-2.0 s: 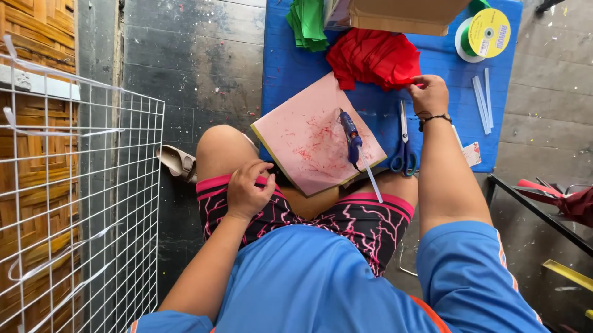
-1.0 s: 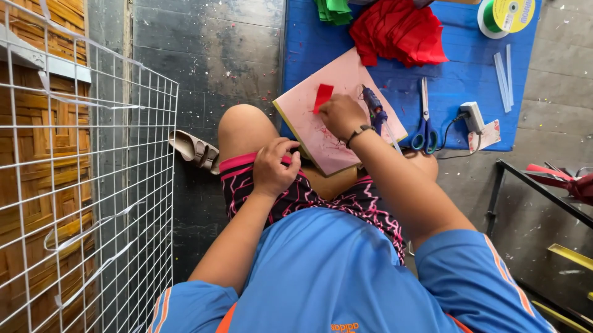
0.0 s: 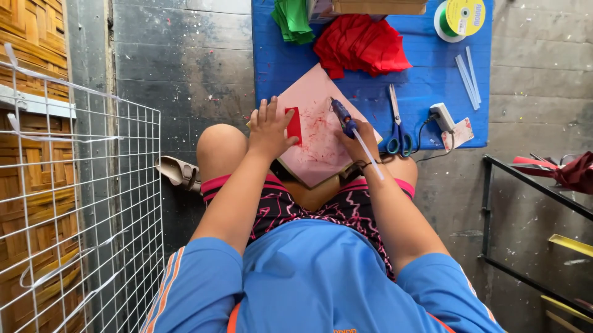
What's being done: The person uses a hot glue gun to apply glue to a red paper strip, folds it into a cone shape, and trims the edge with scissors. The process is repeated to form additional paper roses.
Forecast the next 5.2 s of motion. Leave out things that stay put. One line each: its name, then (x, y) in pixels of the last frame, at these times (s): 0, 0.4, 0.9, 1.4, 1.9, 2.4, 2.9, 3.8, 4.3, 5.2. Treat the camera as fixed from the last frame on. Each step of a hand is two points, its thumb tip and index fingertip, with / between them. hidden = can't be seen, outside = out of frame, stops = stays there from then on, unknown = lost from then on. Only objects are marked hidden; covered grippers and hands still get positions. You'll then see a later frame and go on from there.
blue hot glue gun: (344, 119) (386, 110) (327, 120) (311, 120) (312, 118) (313, 118) (313, 120) (313, 125) (313, 129) (314, 137)
right hand: (335, 132)/(347, 124) (372, 121)/(372, 116) (318, 133)/(320, 141) (304, 130)/(313, 143) (306, 125)/(316, 135) (307, 125)/(317, 135) (304, 127)/(318, 135) (303, 134)/(319, 138) (304, 136)/(319, 142) (309, 143)/(320, 152)

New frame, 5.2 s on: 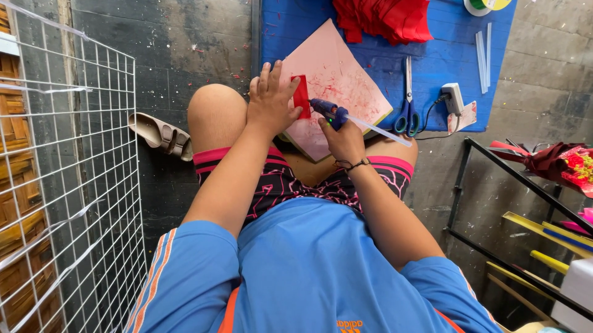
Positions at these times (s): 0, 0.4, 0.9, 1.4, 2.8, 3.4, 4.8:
blue hot glue gun: (330, 112) (330, 112) (330, 114) (331, 117) (331, 119) (332, 124) (331, 126)
left hand: (300, 106)/(298, 80) (300, 110)/(300, 77) (299, 110)/(299, 84) (300, 109)/(300, 84) (300, 109)/(300, 83) (300, 109)/(301, 83) (300, 118)/(303, 97)
right hand: (322, 118)/(331, 128) (321, 120)/(330, 132) (322, 122)/(330, 129) (322, 124)/(332, 135) (322, 127)/(332, 133) (323, 132)/(334, 136) (322, 134)/(334, 128)

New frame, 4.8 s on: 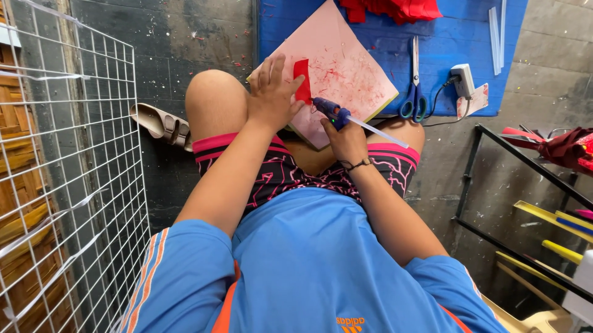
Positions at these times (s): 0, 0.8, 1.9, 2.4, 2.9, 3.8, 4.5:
blue hot glue gun: (332, 111) (333, 112) (332, 113) (355, 110) (383, 82) stops
left hand: (300, 103)/(303, 81) (299, 104)/(300, 77) (298, 104)/(300, 78) (300, 103)/(302, 77) (297, 74)/(292, 72) (315, 70)/(318, 53) (302, 78)/(310, 65)
right hand: (323, 120)/(335, 113) (325, 122)/(337, 125) (325, 122)/(340, 118) (345, 118)/(350, 126) (374, 89)/(381, 90) (371, 117)/(385, 121) (314, 83)/(311, 82)

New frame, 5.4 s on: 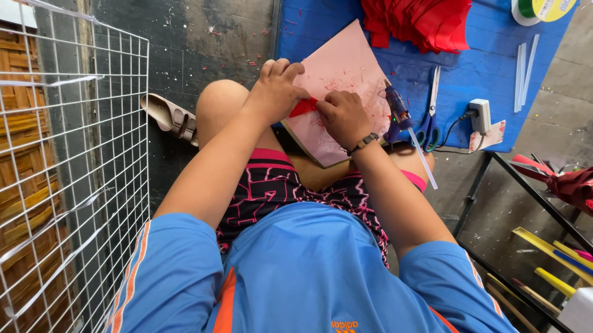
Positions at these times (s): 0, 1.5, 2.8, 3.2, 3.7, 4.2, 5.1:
red paper strip: (303, 106) (308, 106) (309, 102) (327, 112) (346, 127) (350, 131) (350, 134)
left hand: (300, 96)/(307, 101) (310, 103)/(313, 98) (308, 88)/(306, 83) (325, 112)/(322, 89) (343, 137)/(343, 106) (347, 143)/(348, 112) (355, 155)/(348, 114)
right hand: (320, 109)/(319, 107) (329, 113)/(322, 104) (336, 122)/(335, 110) (344, 148)/(356, 137) (357, 146)/(380, 133) (360, 146)/(361, 147) (359, 154)/(356, 155)

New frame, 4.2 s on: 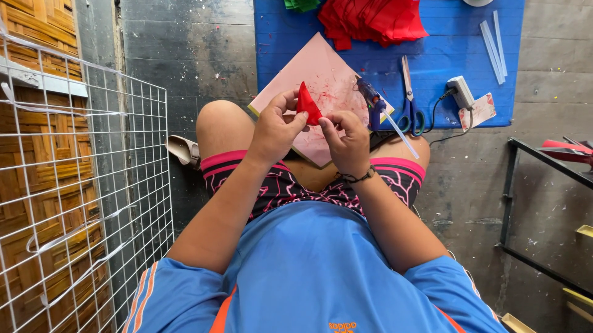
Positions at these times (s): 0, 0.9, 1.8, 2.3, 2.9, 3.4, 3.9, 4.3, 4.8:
red paper strip: (309, 105) (308, 107) (311, 105) (311, 106) (320, 106) (323, 107) (327, 114) stops
left hand: (307, 115)/(303, 89) (314, 123)/(301, 88) (317, 119)/(297, 84) (315, 118)/(294, 82) (316, 117)/(298, 84) (319, 121)/(300, 83) (320, 124)/(305, 83) (322, 128)/(310, 87) (327, 132)/(326, 131)
right hand: (321, 118)/(324, 120) (322, 124)/(321, 127) (320, 128)/(320, 129) (329, 123)/(325, 125) (327, 125)/(329, 122) (325, 124)/(329, 127) (324, 123)/(329, 124) (343, 106)/(343, 94) (339, 101)/(340, 99)

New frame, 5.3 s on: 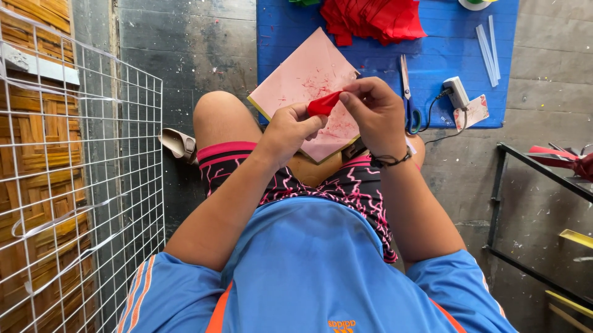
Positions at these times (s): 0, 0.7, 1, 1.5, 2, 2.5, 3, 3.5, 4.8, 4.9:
red paper strip: (323, 105) (322, 111) (322, 110) (330, 119) (332, 125) (335, 130) (337, 132) (333, 151) (340, 139) (334, 151)
left hand: (326, 119)/(327, 118) (330, 122)/(328, 128) (330, 118)/(329, 123) (332, 136)/(333, 138) (334, 141)/(336, 140) (336, 148)/(334, 150) (339, 148)/(333, 145) (347, 138)/(340, 145) (343, 150)/(339, 147) (339, 146)/(338, 148)
right hand: (340, 91)/(346, 87) (342, 120)/(333, 113) (341, 129)/(329, 113) (343, 126)/(339, 118) (341, 126)/(341, 129) (345, 133)/(346, 136) (345, 132)/(346, 144) (341, 147)/(344, 153) (353, 135)/(354, 144) (344, 144)/(348, 151)

